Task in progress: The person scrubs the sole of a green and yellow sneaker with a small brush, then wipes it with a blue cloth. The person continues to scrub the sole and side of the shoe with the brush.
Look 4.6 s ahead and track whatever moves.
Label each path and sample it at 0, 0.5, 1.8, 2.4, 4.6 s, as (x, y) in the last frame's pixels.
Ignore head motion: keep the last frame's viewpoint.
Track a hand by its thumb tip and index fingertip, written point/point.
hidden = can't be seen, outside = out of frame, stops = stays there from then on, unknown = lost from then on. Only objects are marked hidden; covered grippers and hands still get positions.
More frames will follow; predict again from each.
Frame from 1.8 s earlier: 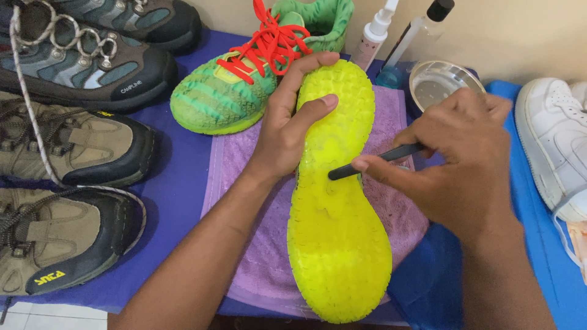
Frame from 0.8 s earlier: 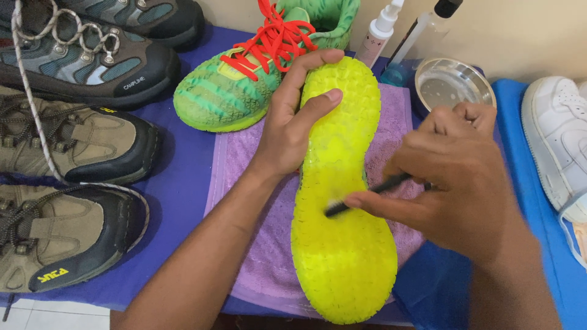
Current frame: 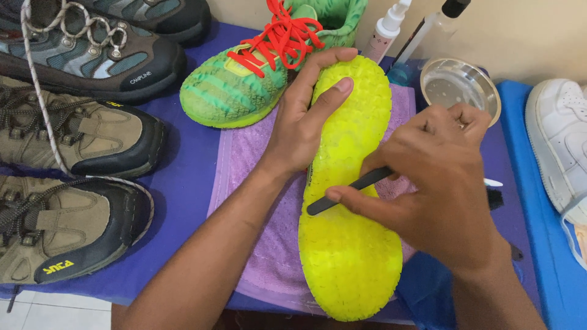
small black toothbrush: (363, 182) (380, 168) (358, 221) (392, 232) (430, 211)
left hand: (346, 82)/(353, 56) (340, 76)/(356, 55) (341, 75)/(362, 76) (348, 88)/(360, 78) (343, 93)/(356, 77)
right hand: (325, 195)/(364, 178) (345, 173)/(386, 161) (312, 247)/(349, 225) (339, 259)/(375, 242) unknown

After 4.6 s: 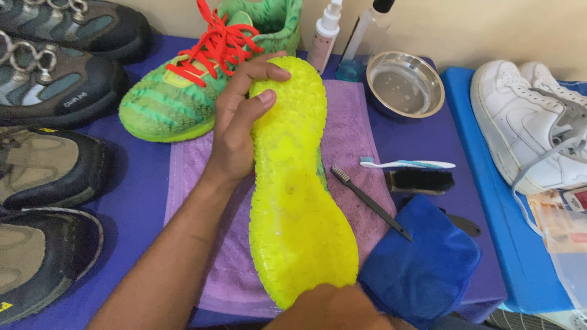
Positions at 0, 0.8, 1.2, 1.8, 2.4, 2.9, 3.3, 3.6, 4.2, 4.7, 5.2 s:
green sneaker with neon yellow sole: (294, 186) (293, 192) (297, 192) (307, 169) (303, 167) (304, 169) (305, 170) stops
small black toothbrush: (371, 203) (364, 195) (382, 204) (388, 200) (401, 201) (377, 186) (344, 147) (357, 141) (363, 128) (345, 128) (358, 110)
left hand: (270, 96)/(284, 79) (274, 96)/(277, 77) (282, 76)/(294, 58) (294, 50)/(311, 43) (297, 114)/(294, 47) (296, 116)/(312, 78) (295, 116)/(311, 77) (297, 116)/(313, 78) (298, 116)/(316, 80) (289, 109)/(319, 81) (292, 109)/(321, 81)

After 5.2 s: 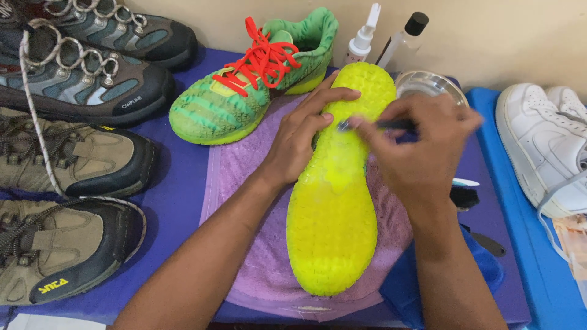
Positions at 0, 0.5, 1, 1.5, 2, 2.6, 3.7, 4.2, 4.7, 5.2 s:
small black toothbrush: (389, 125) (380, 173) (376, 213) (359, 212) (347, 219) (346, 234) (372, 269) (350, 248) (327, 224) (325, 218)
right hand: (345, 130)/(377, 126) (346, 182)/(370, 170) (338, 226)/(369, 212) (321, 237)/(350, 224) (309, 241)/(338, 230) (306, 245)/(338, 242) (330, 279)/(360, 275) (312, 261)/(345, 247) (293, 247)/(322, 223) (282, 245)/(321, 227)

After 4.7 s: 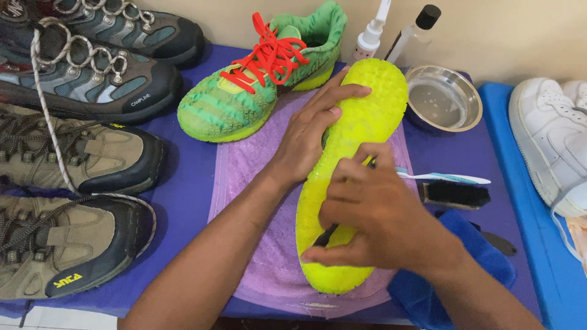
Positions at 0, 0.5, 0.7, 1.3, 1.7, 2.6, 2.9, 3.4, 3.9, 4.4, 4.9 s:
small black toothbrush: (337, 221) (335, 215) (340, 215) (338, 216) (353, 197) (346, 179) (340, 197) (355, 238) (383, 259) (385, 269) (408, 200)
right hand: (302, 244)/(332, 220) (292, 242)/(330, 224) (295, 249)/(332, 230) (291, 245)/(327, 232) (308, 228)/(338, 211) (304, 189)/(336, 190) (298, 199)/(329, 196) (318, 248)/(352, 242) (345, 269)/(375, 262) (339, 274)/(384, 280) (364, 211)/(394, 208)

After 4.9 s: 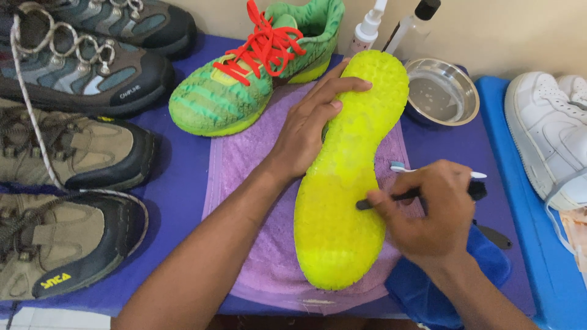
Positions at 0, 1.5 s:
small black toothbrush: (406, 194) (438, 97)
left hand: (334, 107)/(365, 87) (340, 112)/(343, 61)
right hand: (361, 205)/(391, 202) (411, 75)/(418, 95)

